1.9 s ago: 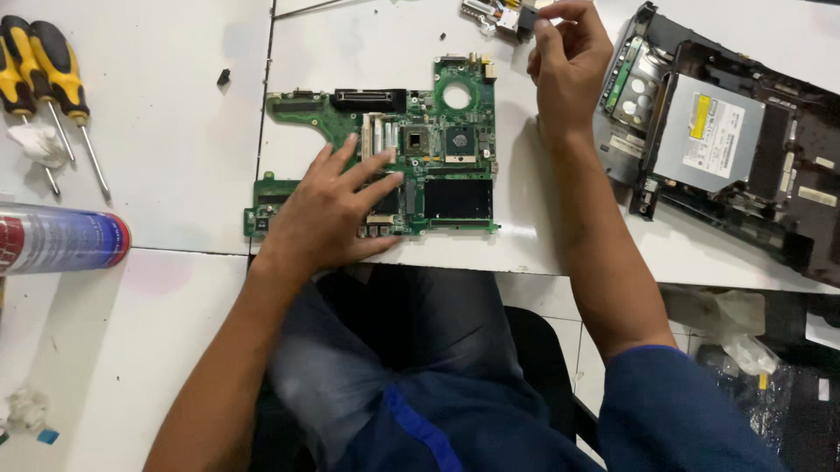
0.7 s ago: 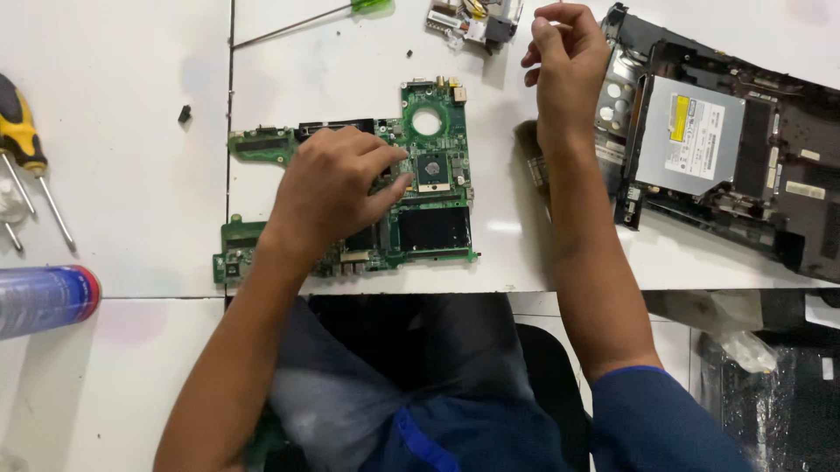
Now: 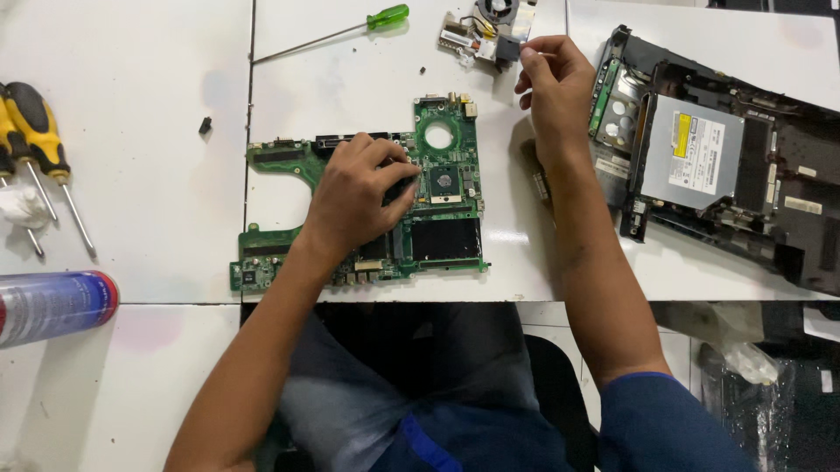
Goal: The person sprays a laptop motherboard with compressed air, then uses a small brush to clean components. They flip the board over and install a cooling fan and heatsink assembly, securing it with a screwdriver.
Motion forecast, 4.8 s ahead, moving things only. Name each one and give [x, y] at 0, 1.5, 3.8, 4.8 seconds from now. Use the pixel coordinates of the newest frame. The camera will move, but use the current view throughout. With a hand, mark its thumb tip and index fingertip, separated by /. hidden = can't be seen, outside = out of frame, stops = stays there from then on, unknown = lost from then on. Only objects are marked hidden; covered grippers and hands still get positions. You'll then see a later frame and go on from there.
cooling fan and heatsink assembly: [491, 35] [477, 30] [378, 113] [377, 102]
left hand: [416, 183]/[414, 171] [418, 174]/[413, 168] [356, 105]/[364, 101] [353, 105]/[362, 93]
right hand: [528, 54]/[524, 54] [474, 72]/[470, 73] unknown

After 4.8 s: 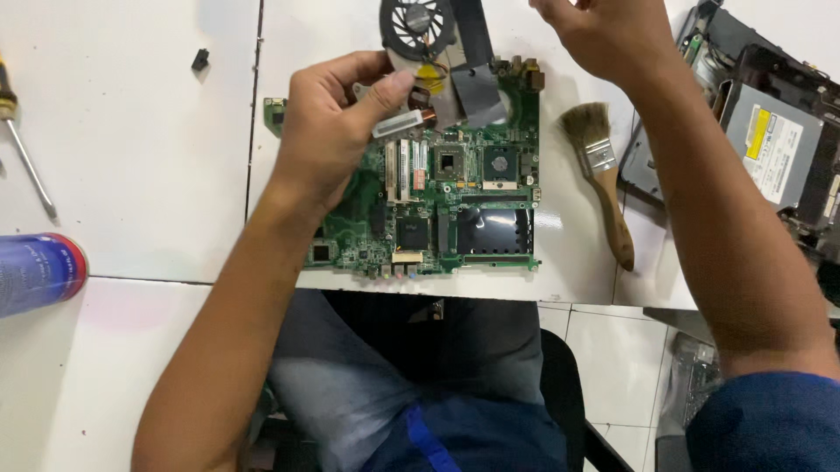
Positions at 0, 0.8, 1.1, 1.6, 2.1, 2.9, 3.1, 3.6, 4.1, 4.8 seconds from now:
cooling fan and heatsink assembly: [433, 76] [447, 103] [473, 126] [436, 101] [304, 23] [314, 34] [313, 35] [309, 31] [286, 14] [295, 22]
left hand: [411, 81]/[419, 64] [428, 95]/[437, 105] [450, 117]/[455, 146] [412, 96]/[419, 99] [279, 23]/[291, 25] [293, 30]/[303, 26] [294, 32]/[303, 22] [286, 27]/[300, 27] [256, 12]/[276, 23] [256, 13]/[279, 19]
right hand: [536, 5]/outside [503, 106]/[510, 61] [508, 103]/[503, 85] [500, 74]/[515, 25] outside outside outside/[408, 6] outside [359, 15]/[355, 6] [306, 53]/[303, 28]

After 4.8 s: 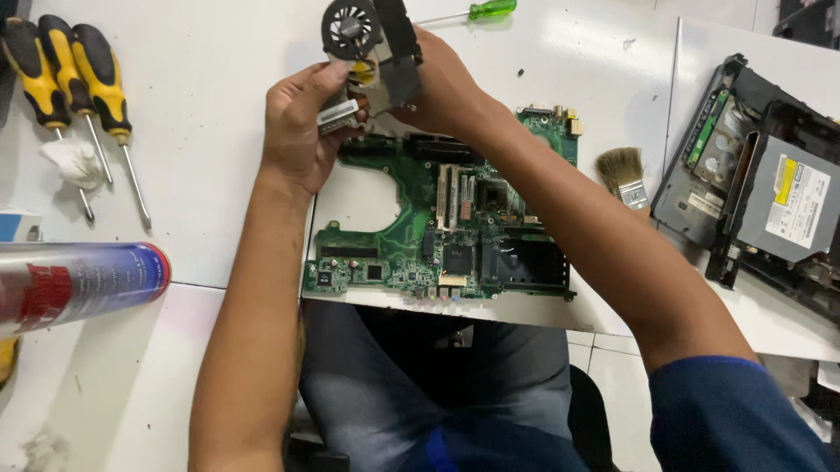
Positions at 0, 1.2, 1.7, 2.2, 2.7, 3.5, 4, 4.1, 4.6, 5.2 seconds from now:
cooling fan and heatsink assembly: [367, 71] [390, 85] [379, 74] [389, 78] [474, 138] [550, 185] [549, 186] [550, 186] [562, 176] [548, 182]
left hand: [345, 67]/[359, 70] [370, 87]/[378, 72] [360, 75]/[372, 69] [373, 84]/[377, 64] [460, 140]/[463, 123] [542, 177]/[545, 184] [541, 179]/[545, 179] [541, 179]/[542, 182] [512, 237]/[513, 147] [504, 221]/[506, 173]
right hand: [369, 95]/[370, 74] [460, 65]/[452, 62] [448, 72]/[449, 67] [500, 62]/[502, 60] [574, 102]/[576, 98] [581, 251]/[556, 99] [608, 207]/[564, 100] [604, 220]/[561, 108] [616, 199]/[588, 109] [602, 200]/[598, 127]

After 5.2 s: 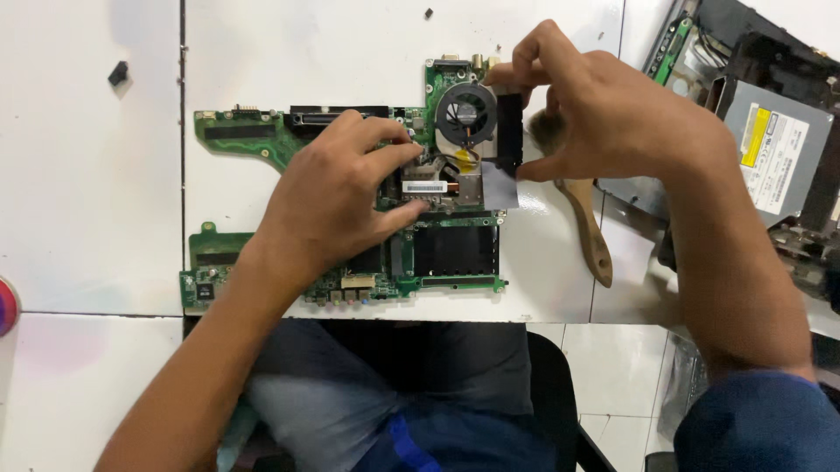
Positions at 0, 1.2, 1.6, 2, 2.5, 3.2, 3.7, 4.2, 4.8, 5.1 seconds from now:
cooling fan and heatsink assembly: [467, 157] [452, 151] [448, 147] [454, 148] stops
left hand: [421, 207]/[416, 149] [412, 200]/[409, 154] [410, 199]/[407, 150] [411, 198]/[407, 146] [413, 197]/[408, 148] [413, 193]/[407, 145] [418, 184]/[411, 146] [423, 184]/[422, 173] [424, 187]/[425, 176] [435, 182]/[426, 178]
right hand: [533, 176]/[521, 85] [491, 115]/[481, 67] [499, 106]/[488, 62] [480, 124]/[485, 73] [478, 124]/[485, 75] [476, 141]/[506, 104] [474, 143]/[490, 86] [480, 119]/[489, 70] [481, 124]/[486, 76] [488, 129]/[507, 70]

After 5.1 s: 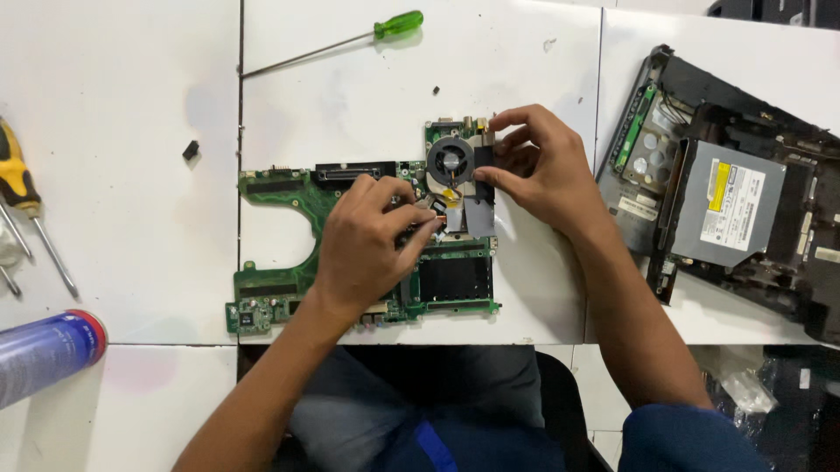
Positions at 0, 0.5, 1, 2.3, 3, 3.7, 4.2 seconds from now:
cooling fan and heatsink assembly: [454, 195] [456, 196] [456, 197] [451, 204] [454, 214] [416, 197] [420, 197]
left hand: [435, 222]/[428, 218] [435, 226]/[448, 187] [434, 227]/[450, 187] [439, 238]/[428, 173] [444, 252]/[439, 205] [405, 248]/[389, 185] [411, 246]/[399, 184]
right hand: [481, 175]/[495, 128] [477, 174]/[492, 132] [493, 154]/[492, 133] [492, 165]/[485, 134] [500, 152]/[489, 129] [553, 104]/[537, 94] [493, 151]/[498, 131]

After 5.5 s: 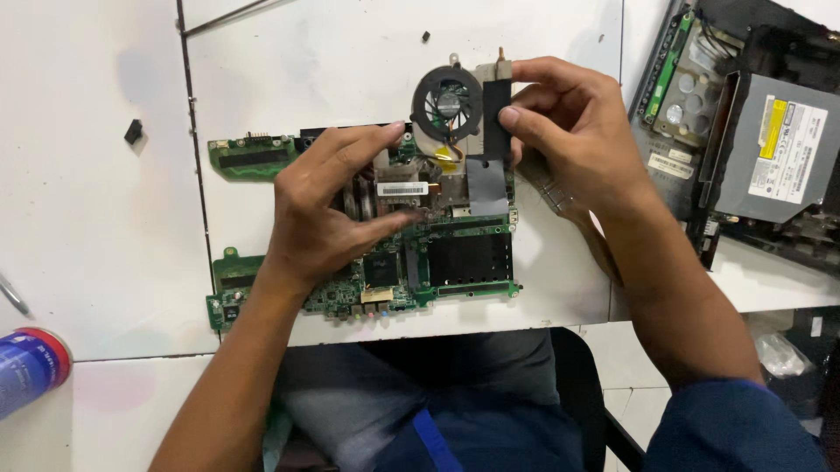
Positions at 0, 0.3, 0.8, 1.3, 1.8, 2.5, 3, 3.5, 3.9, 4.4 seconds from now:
cooling fan and heatsink assembly: [450, 156] [456, 149] [456, 153] [455, 154] [450, 153] [465, 134] [455, 158] [489, 103] [481, 120] [476, 139]
left hand: [422, 212]/[392, 127] [418, 210]/[374, 114] [414, 205]/[383, 129] [425, 214]/[403, 158] [404, 170]/[397, 165] [434, 166]/[416, 158] [425, 164]/[429, 154] [415, 165]/[388, 108] [415, 184]/[376, 93] [422, 197]/[396, 117]
right hand: [499, 116]/[498, 83] [504, 106]/[499, 72] [506, 108]/[496, 69] [509, 108]/[508, 68] [505, 98]/[503, 59] [523, 80]/[516, 54] [502, 96]/[497, 60] [554, 63]/outside [539, 75]/[549, 1] [534, 85]/[542, 37]

